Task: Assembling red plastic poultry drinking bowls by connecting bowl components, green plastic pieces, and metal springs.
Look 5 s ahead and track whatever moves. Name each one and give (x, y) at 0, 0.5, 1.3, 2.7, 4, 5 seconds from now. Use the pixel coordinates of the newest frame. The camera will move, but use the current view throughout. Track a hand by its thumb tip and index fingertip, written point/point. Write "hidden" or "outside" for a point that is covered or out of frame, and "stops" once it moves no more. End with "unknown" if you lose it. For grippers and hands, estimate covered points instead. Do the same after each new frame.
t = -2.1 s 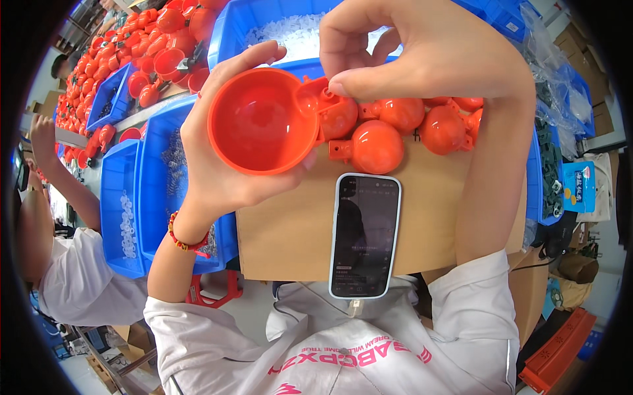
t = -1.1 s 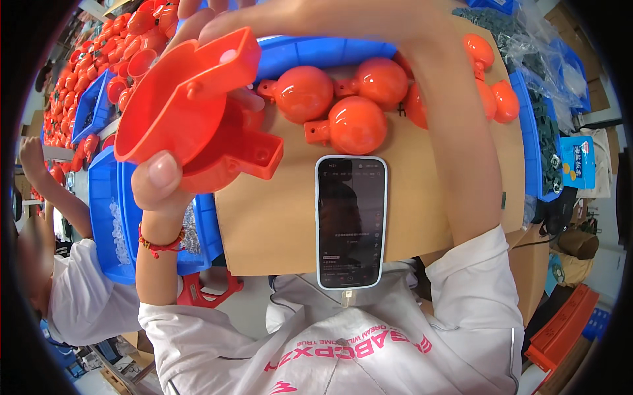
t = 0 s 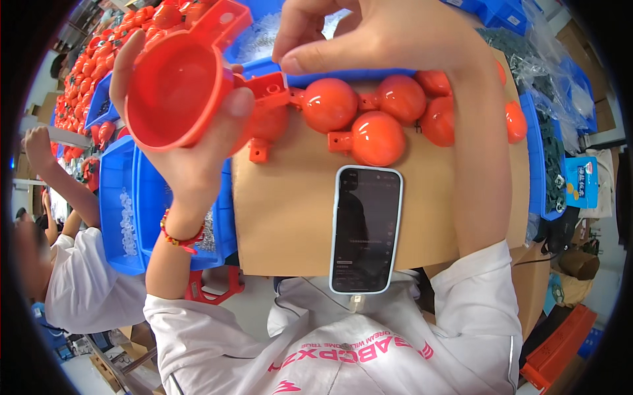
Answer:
red plastic drinking bowl: (178, 89) (173, 103) (167, 110) (186, 90) (232, 92) (255, 112)
red plastic drinking bowl: (235, 109) (232, 104) (234, 119) (240, 107) (253, 151) (291, 155)
small white plastic plug: (226, 18) (225, 23) (211, 26) hidden (295, 87) (320, 107)
small white plastic plug: (281, 67) (270, 92) (280, 96) (275, 97) hidden hidden
left hand: (237, 94)/(148, 40) (243, 123)/(131, 57) (226, 124)/(132, 58) (223, 99)/(154, 38) (268, 127)/(266, 62) (293, 164)/(280, 78)
right hand: (301, 69)/(297, 67) (294, 83)/(283, 78) (311, 91)/(289, 82) (239, 53)/(221, 20) (314, 15)/(319, 11) (257, 41)/(288, 62)

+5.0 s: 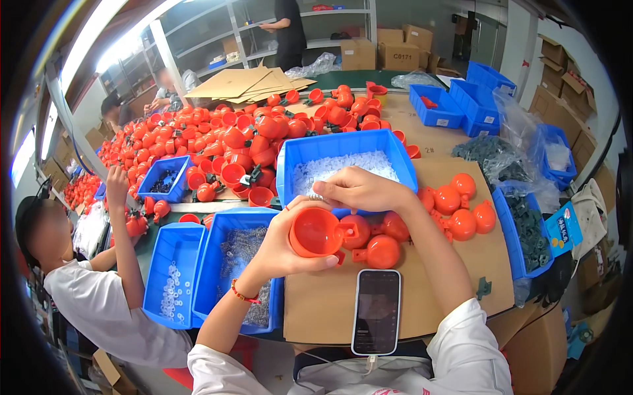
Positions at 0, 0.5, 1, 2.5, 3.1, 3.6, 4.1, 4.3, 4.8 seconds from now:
red plastic drinking bowl: (316, 232) (310, 226) (311, 232) (306, 236) (307, 229) (309, 232) (313, 240) (287, 213) (278, 211)
red plastic drinking bowl: (334, 257) (332, 255) (335, 254) (330, 262) (334, 245) (336, 249) (340, 259) (317, 235) (311, 229)
metal coil spring: hidden hidden hidden (316, 194) (351, 205) (346, 220) (352, 230) (322, 191) (312, 184)
metal coil spring: hidden hidden hidden hidden hidden hidden (326, 192) (343, 211) (322, 224)
small white plastic plug: (350, 232) (346, 224) (347, 227) (345, 236) (341, 219) hidden hidden hidden hidden
small white plastic plug: hidden hidden hidden (333, 262) hidden hidden hidden (328, 230) hidden
left hand: (336, 261)/(330, 215) (331, 256)/(324, 207) (333, 265)/(327, 206) (321, 269)/(322, 214) (329, 255)/(317, 204) (331, 259)/(320, 206) (335, 266)/(324, 208) (320, 234)/(293, 186) (309, 224)/(278, 179)
right hand: (317, 191)/(331, 203) (333, 163)/(343, 174) (336, 176)/(364, 194) (323, 192)/(338, 199) (356, 200)/(367, 200) (340, 207)/(358, 201) (330, 182)/(331, 178) (352, 203)/(356, 197) (334, 221)/(338, 211)

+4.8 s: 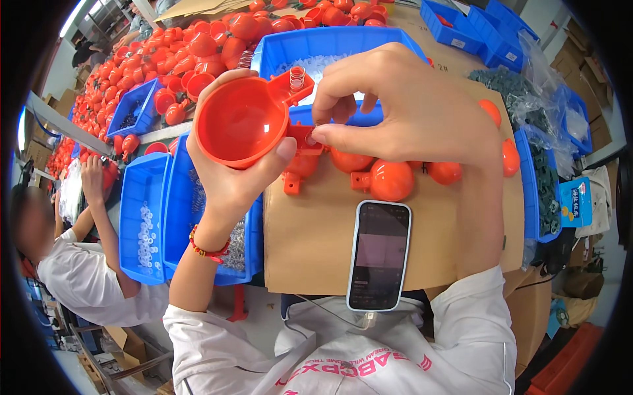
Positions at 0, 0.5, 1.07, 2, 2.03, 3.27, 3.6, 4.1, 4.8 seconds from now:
red plastic drinking bowl: (243, 121) (245, 115) (393, 201) (393, 212) (393, 212) (397, 210) (402, 216) (402, 205) (373, 170)
red plastic drinking bowl: (295, 146) (282, 156) (429, 237) hidden hidden hidden hidden hidden hidden
green plastic connector: (504, 242) (496, 244) (491, 245) (444, 235) (444, 235) (441, 250) (436, 245) (427, 237) (414, 226)
metal coil spring: (297, 78) (297, 65) (446, 190) (438, 199) (438, 199) (440, 201) (441, 208) (439, 198) (420, 166)
metal coil spring: (313, 138) (316, 130) (432, 235) hidden hidden hidden hidden hidden hidden
left hand: (291, 139)/(244, 76) (280, 129)/(257, 78) (417, 242)/(411, 165) (411, 249)/(404, 175) (411, 249)/(404, 175) (409, 251)/(406, 176) (411, 254)/(408, 181) (409, 239)/(404, 174) (404, 197)/(384, 146)
right hand: (331, 134)/(337, 120) (402, 147)/(386, 117) (484, 252)/(486, 227) (438, 242)/(443, 223) (440, 243)/(443, 221) (426, 270)/(443, 222) (415, 267)/(426, 233) (414, 248)/(424, 222) (388, 231)/(395, 201)

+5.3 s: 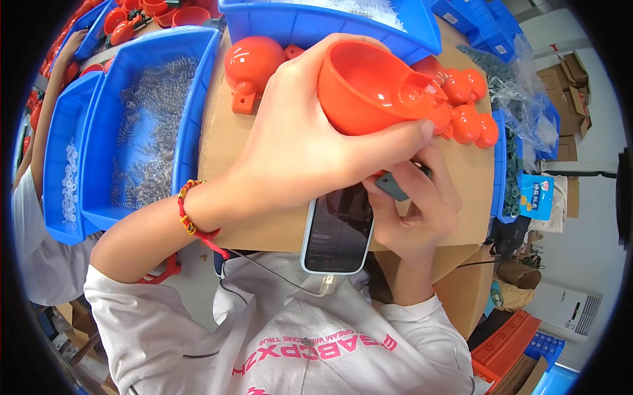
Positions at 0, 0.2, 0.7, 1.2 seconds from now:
red plastic drinking bowl: (376, 89) (375, 83) outside outside
red plastic drinking bowl: (378, 175) (367, 169) (291, 51) (282, 50)
green plastic connector: (394, 185) (391, 179) (368, 30) (356, 36)
metal coil spring: (438, 85) (439, 87) (415, 20) outside
left hand: (416, 127)/(392, 68) (415, 119)/(394, 59) outside outside
right hand: (365, 179)/(379, 145) (363, 175)/(374, 139) (402, 21)/(388, 3) outside

